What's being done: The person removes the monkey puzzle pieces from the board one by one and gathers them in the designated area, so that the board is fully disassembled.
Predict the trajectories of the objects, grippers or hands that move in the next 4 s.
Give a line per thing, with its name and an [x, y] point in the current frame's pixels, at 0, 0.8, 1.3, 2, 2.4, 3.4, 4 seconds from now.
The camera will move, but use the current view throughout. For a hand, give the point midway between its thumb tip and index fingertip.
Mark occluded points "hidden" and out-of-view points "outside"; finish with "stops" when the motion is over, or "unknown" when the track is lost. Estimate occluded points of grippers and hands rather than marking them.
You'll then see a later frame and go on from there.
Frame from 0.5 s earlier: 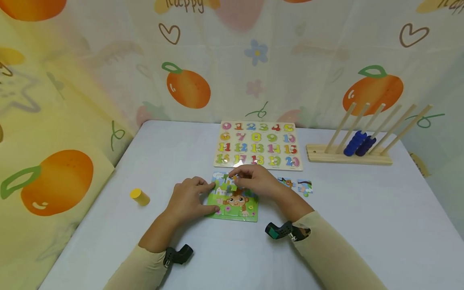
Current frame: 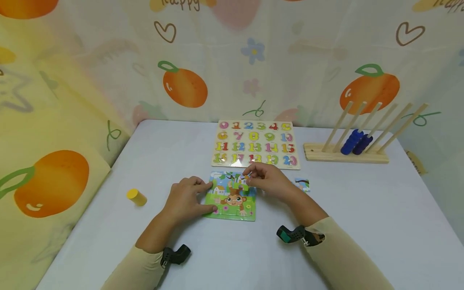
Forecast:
puzzle piece with white house: [243, 183] [264, 194] [265, 197] stops
left hand: [211, 196] [211, 196] [210, 196] [211, 196] [211, 196] [225, 191] [224, 191]
right hand: [241, 179] [263, 192] [263, 194] [264, 194] [263, 190] [233, 184] [226, 190]

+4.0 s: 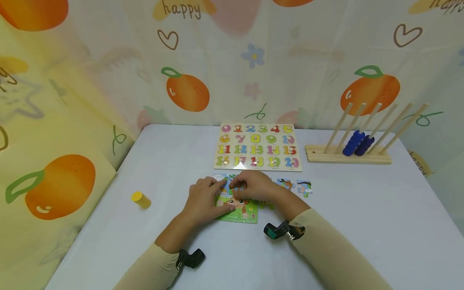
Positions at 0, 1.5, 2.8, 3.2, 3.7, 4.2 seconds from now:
puzzle piece with monkey face: [235, 200] [234, 198] [235, 198] [237, 196] [245, 190] [262, 192]
right hand: [228, 191] [230, 192] [226, 188] [227, 183] [239, 175] [254, 176]

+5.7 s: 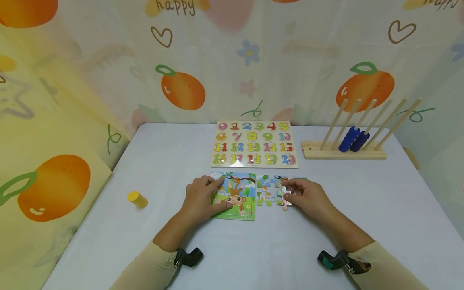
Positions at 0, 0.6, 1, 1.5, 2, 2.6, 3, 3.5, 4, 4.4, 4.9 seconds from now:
left hand: [224, 191] [224, 191] [224, 191] [223, 192] [231, 194] [238, 193] stops
right hand: [279, 191] [278, 192] [279, 190] [279, 184] [267, 182] [245, 185] [238, 189] [240, 194] [241, 194] [241, 193] [239, 190]

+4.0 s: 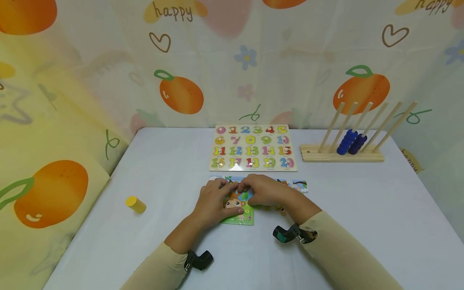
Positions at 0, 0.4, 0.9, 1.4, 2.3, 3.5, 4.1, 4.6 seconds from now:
puzzle piece with monkey ear: [245, 197] [245, 196] [245, 196] [244, 196] [252, 199] [290, 203] [304, 204] [303, 204]
right hand: [239, 197] [239, 196] [238, 194] [238, 193] [245, 192] [282, 195] [297, 196] [297, 198]

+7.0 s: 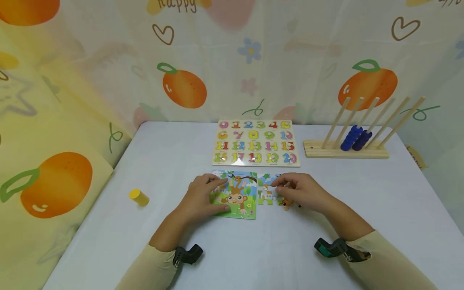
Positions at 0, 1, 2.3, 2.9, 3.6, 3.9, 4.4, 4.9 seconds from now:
left hand: [225, 193] [210, 197] stops
right hand: [269, 189] [223, 193] [215, 199] [218, 198] [218, 198] [216, 199] [214, 197] [214, 195]

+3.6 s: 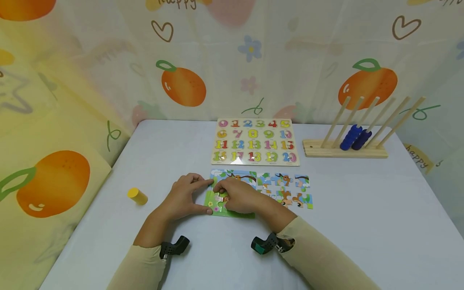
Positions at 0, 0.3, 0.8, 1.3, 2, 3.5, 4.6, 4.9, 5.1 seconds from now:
green puzzle piece with flowers: [215, 205] [214, 204] [214, 202] [214, 200] [217, 196] [257, 201] [265, 217] stops
right hand: [217, 197] [216, 198] [213, 196] [213, 194] [216, 188] [255, 194] [262, 210] stops

